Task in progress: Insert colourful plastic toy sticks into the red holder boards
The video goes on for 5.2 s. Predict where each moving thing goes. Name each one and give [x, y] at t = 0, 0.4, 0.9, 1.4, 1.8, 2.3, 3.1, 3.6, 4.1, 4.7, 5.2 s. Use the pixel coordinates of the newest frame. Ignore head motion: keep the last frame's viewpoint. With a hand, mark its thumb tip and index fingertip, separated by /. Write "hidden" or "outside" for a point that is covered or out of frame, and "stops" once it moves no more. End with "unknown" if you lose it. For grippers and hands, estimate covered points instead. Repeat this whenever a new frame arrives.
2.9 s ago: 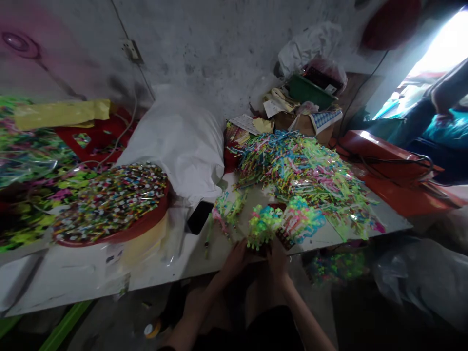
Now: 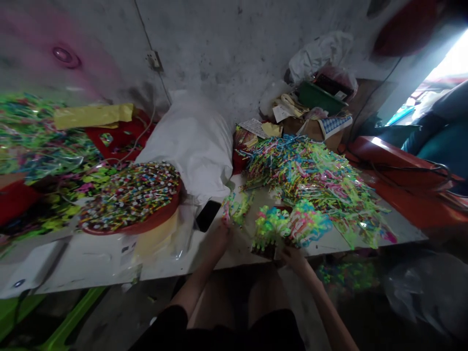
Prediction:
pink plastic toy stick: [220, 222] [213, 223] [267, 257] [287, 250] [283, 251] [275, 236] hidden hidden hidden hidden hidden
blue plastic toy stick: hidden [228, 206] [228, 206] [228, 206] [228, 206] [228, 206] [228, 206] [228, 206] [247, 243] [242, 262] [296, 253]
right hand: [278, 250]/[280, 259] [264, 274]/[263, 281] [252, 273]/[249, 269] [276, 251]/[275, 252] [273, 250]/[270, 251] [272, 245]/[269, 246] [273, 278]/[264, 270] [264, 288]/[257, 282] [249, 267]/[242, 259] [239, 284]/[235, 282] [280, 256]/[278, 256]

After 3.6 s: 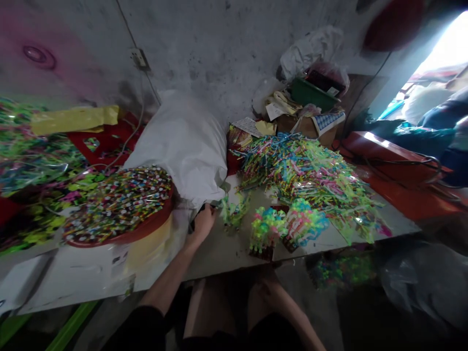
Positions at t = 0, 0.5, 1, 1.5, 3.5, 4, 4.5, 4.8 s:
blue plastic toy stick: [222, 208] [243, 247] [239, 266] [294, 253] hidden hidden hidden hidden
green glasses-shaped toy stick: hidden hidden hidden hidden hidden hidden [226, 198] [224, 210]
left hand: [215, 211]/[212, 211] [232, 280]/[230, 278] [235, 306]/[232, 306] [222, 277]/[219, 262] unknown
right hand: [263, 290]/[256, 285] [246, 272]/[239, 263] [236, 291]/[233, 289] [278, 258]/[276, 257] [234, 256]/[228, 254] [220, 220]/[216, 211] [229, 226]/[225, 217] [239, 260]/[238, 244]

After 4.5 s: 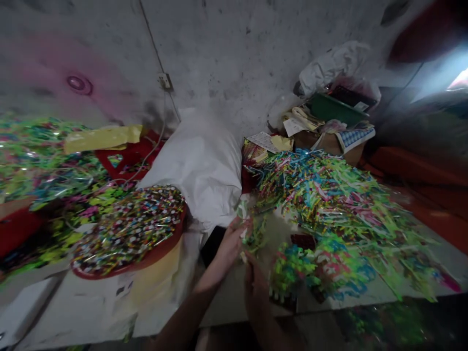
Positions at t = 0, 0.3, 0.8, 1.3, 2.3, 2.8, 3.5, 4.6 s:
green glasses-shaped toy stick: [244, 229] [247, 262] [236, 330] [240, 338] [229, 331] [250, 302] [295, 297] [306, 286]
right hand: [247, 267]/[243, 253] [267, 341]/[263, 308] outside outside outside outside/[280, 342] outside [308, 304]/[308, 298]

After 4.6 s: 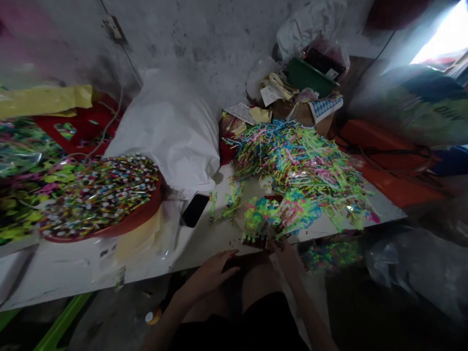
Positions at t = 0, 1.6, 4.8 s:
left hand: [238, 268]/[239, 251] [213, 226]/[210, 223] [211, 231]/[214, 231]

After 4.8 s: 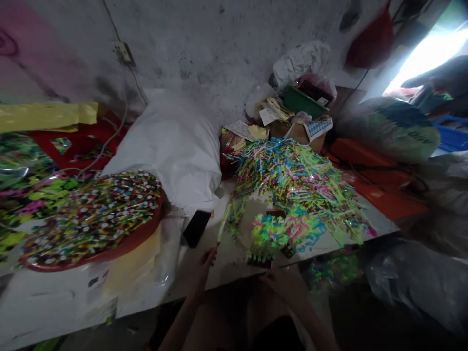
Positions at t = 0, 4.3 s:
light green plastic toy stick: [222, 227] [257, 256]

